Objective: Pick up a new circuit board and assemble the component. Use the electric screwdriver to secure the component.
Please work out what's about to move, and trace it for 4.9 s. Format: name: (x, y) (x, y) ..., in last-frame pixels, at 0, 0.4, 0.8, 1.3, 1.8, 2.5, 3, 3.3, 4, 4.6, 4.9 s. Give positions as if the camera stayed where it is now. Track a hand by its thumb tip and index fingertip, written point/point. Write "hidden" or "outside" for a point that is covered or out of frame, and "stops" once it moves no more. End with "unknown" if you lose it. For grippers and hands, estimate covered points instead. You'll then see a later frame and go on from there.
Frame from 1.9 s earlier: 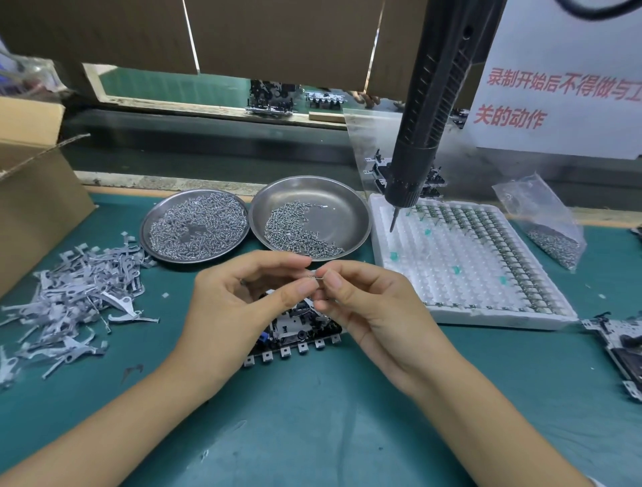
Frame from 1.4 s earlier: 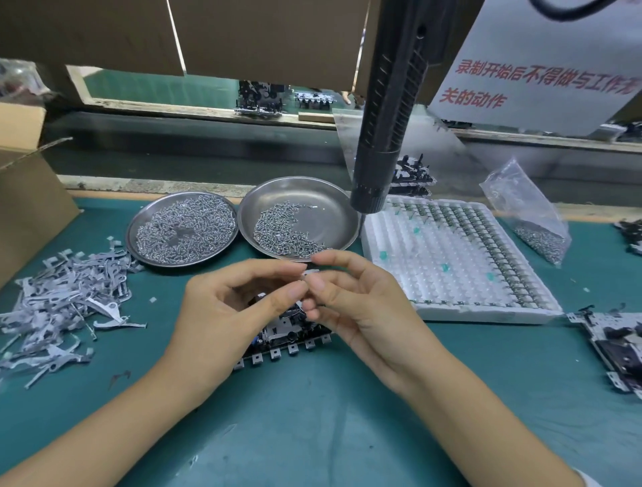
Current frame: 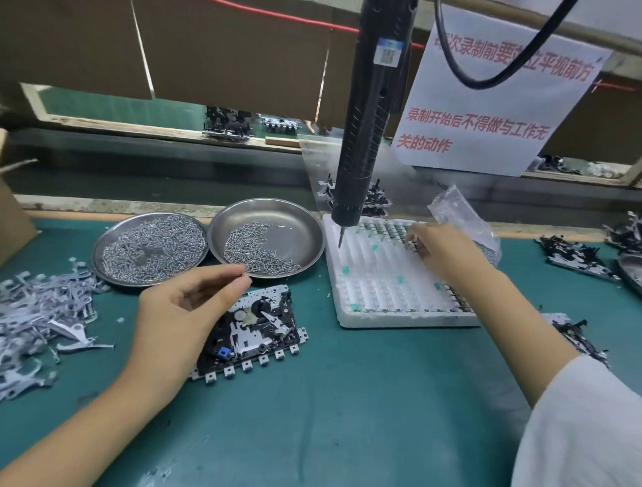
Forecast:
black electric screwdriver: (372, 100) (372, 100) (372, 100) (372, 100) (372, 100) (372, 100) (372, 100) (372, 100) (362, 116) (322, 167) (330, 166)
small metal and green component: (411, 239) (305, 286) (275, 297) (275, 301) (262, 306) (247, 348) (247, 344) (246, 346) (251, 343) hidden hidden
left hand: (247, 285)/(246, 266) (265, 302)/(274, 285) (271, 305)/(277, 288) (275, 308)/(278, 292) (271, 313)/(254, 299) (222, 291)/(225, 295) (242, 337)/(247, 314) (252, 358)/(254, 325) (260, 353)/(259, 335) (258, 352)/(255, 336) (257, 354)/(254, 339)
right hand: (435, 245)/(413, 236) (309, 293)/(301, 281) (282, 307)/(278, 289) (282, 304)/(275, 288) (270, 316)/(262, 299) (250, 345)/(243, 340) (250, 350)/(243, 342) (251, 348)/(242, 335) (314, 152)/(376, 112) (239, 212)/(268, 199) (239, 219)/(269, 211)

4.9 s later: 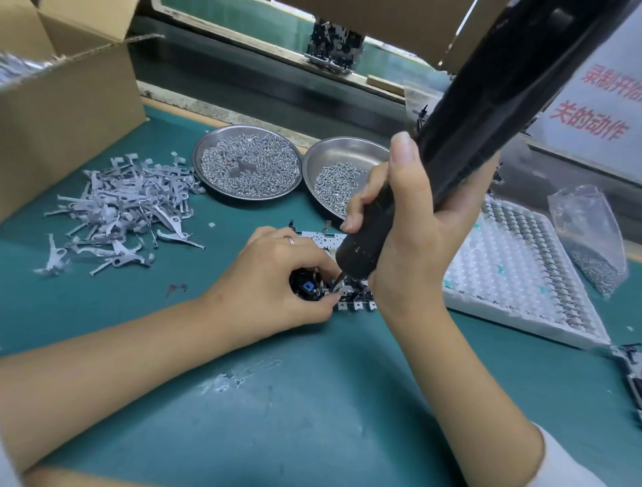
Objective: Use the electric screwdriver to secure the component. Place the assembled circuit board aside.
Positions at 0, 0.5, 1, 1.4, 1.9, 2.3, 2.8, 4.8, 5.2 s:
black electric screwdriver: (476, 112) (478, 113) (479, 118) (486, 116) (571, 40) stops
black and silver circuit board: (328, 273) (328, 273) (328, 273) (328, 273) (328, 273) (342, 321) (626, 415) outside outside
black and silver circuit board: hidden hidden hidden hidden hidden hidden hidden (444, 74) (337, 235)
left hand: (343, 299)/(345, 284) (340, 297)/(338, 284) (340, 297)/(340, 283) (340, 297)/(345, 279) (318, 218)/(327, 214) (266, 180)/(291, 183) (270, 179)/(293, 188) (388, 101)/(409, 75) (252, 254)/(284, 226)
right hand: (388, 141)/(425, 142) (389, 145)/(424, 141) (396, 152)/(426, 152) (402, 152)/(438, 146) (435, 215)/(454, 192) (281, 366)/(302, 352) (586, 435)/(575, 426) (404, 231)/(439, 190) (432, 253)/(468, 206)

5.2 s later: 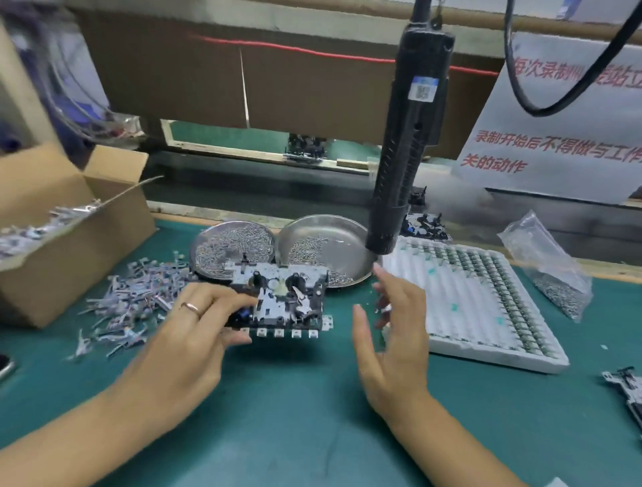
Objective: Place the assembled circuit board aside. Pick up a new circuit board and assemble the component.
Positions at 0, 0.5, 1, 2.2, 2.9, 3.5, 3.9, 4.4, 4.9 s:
black and silver circuit board: (280, 299) (279, 327) stops
grey metal lever: hidden hidden (149, 283) (297, 322) (283, 332) stops
left hand: (223, 324)/(245, 297) (206, 324)/(200, 311) (159, 275)/(159, 280) (293, 323)/(298, 318) (278, 336)/(284, 322) (286, 327)/(291, 311) (242, 259)/(242, 250) (248, 254)/(247, 250) (242, 241)/(235, 246)
right hand: (356, 302)/(372, 262) (290, 354)/(290, 334) (290, 359)/(290, 333) (307, 320)/(300, 307) (296, 344)/(287, 327) (318, 318)/(304, 309) stops

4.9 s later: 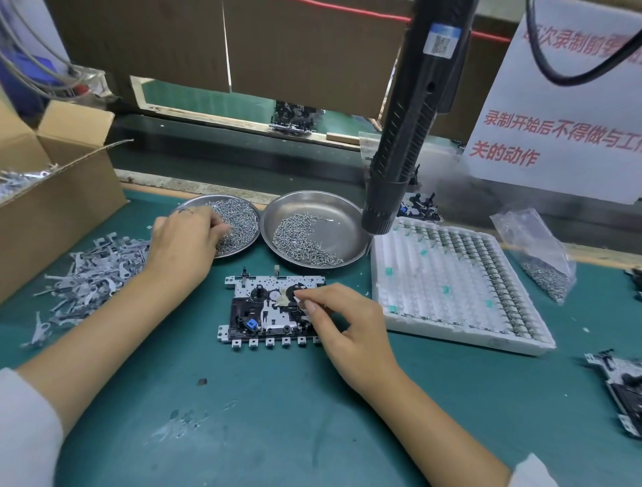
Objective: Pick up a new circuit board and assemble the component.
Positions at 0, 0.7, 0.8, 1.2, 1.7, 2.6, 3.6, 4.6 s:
left hand: (228, 217)/(219, 222) (253, 237)/(258, 226) (247, 234)/(248, 220) (254, 237)/(255, 228) (264, 246)/(262, 233) (297, 280)/(296, 254) (305, 290)/(307, 269) (276, 260)/(282, 248)
right hand: (310, 301)/(295, 292) (325, 251)/(315, 234) (315, 247)/(314, 230) (315, 252)/(312, 248) (315, 241)/(316, 225) (304, 284)/(309, 258) (304, 286)/(311, 265) (520, 327)/(499, 311)

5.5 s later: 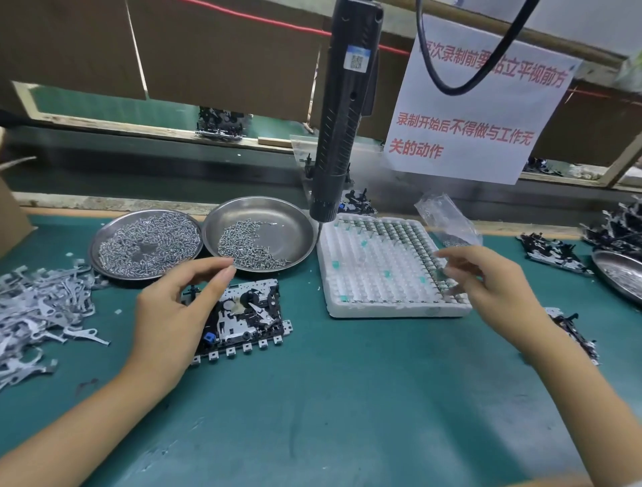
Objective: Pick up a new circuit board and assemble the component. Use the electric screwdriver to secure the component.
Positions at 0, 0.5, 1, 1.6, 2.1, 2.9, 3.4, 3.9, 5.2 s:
black electric screwdriver: (343, 108) (343, 108) (343, 108) (343, 108) (343, 108) (343, 108) (343, 108) (343, 108) (315, 160)
small metal and green component: (440, 262) (268, 281) (261, 284) (261, 288) (254, 291) (232, 329) (231, 330) (235, 330) hidden
left hand: (231, 273)/(233, 261) (243, 281)/(246, 263) (255, 291)/(261, 273) (260, 297)/(264, 282) (260, 296)/(260, 274) (201, 279)/(213, 275) (231, 337)/(240, 306) (238, 340)/(244, 318) (239, 341)/(241, 323)
right hand: (452, 272)/(435, 263) (278, 283)/(267, 262) (267, 295)/(264, 276) (267, 293)/(261, 278) (263, 297)/(254, 285) (237, 334)/(230, 327) (238, 336)/(229, 324) (249, 328)/(235, 318) (236, 200)/(257, 198)

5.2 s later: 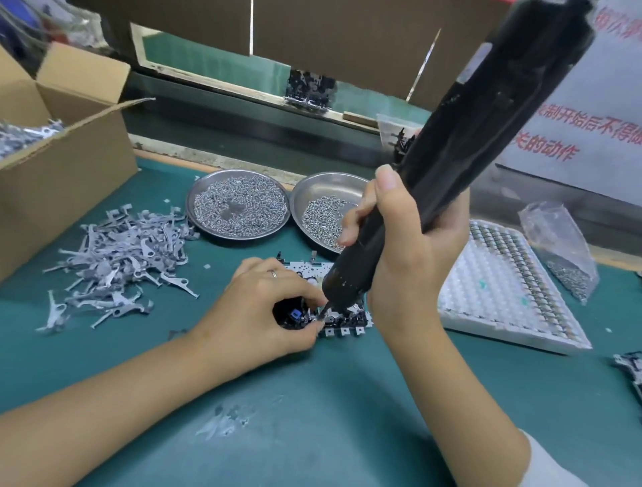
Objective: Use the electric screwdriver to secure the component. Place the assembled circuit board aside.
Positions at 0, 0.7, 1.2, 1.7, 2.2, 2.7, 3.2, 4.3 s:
black electric screwdriver: (456, 141) (451, 143) (445, 145) (446, 144) (458, 107) (500, 82) stops
black and silver circuit board: (319, 299) (319, 299) (319, 299) (319, 299) (319, 299) (339, 351) (626, 405) outside
left hand: (326, 326)/(332, 308) (324, 327)/(324, 311) (323, 327)/(320, 311) (323, 326)/(329, 308) (332, 303)/(334, 278) (264, 228)/(283, 223) (266, 232)/(283, 225) (444, 179)/(439, 159)
right hand: (375, 173)/(400, 175) (367, 180)/(392, 180) (364, 184)/(389, 186) (378, 180)/(399, 181) (414, 219)/(453, 189) (292, 408)/(304, 392) (584, 429)/(583, 429) (372, 272)/(381, 240)

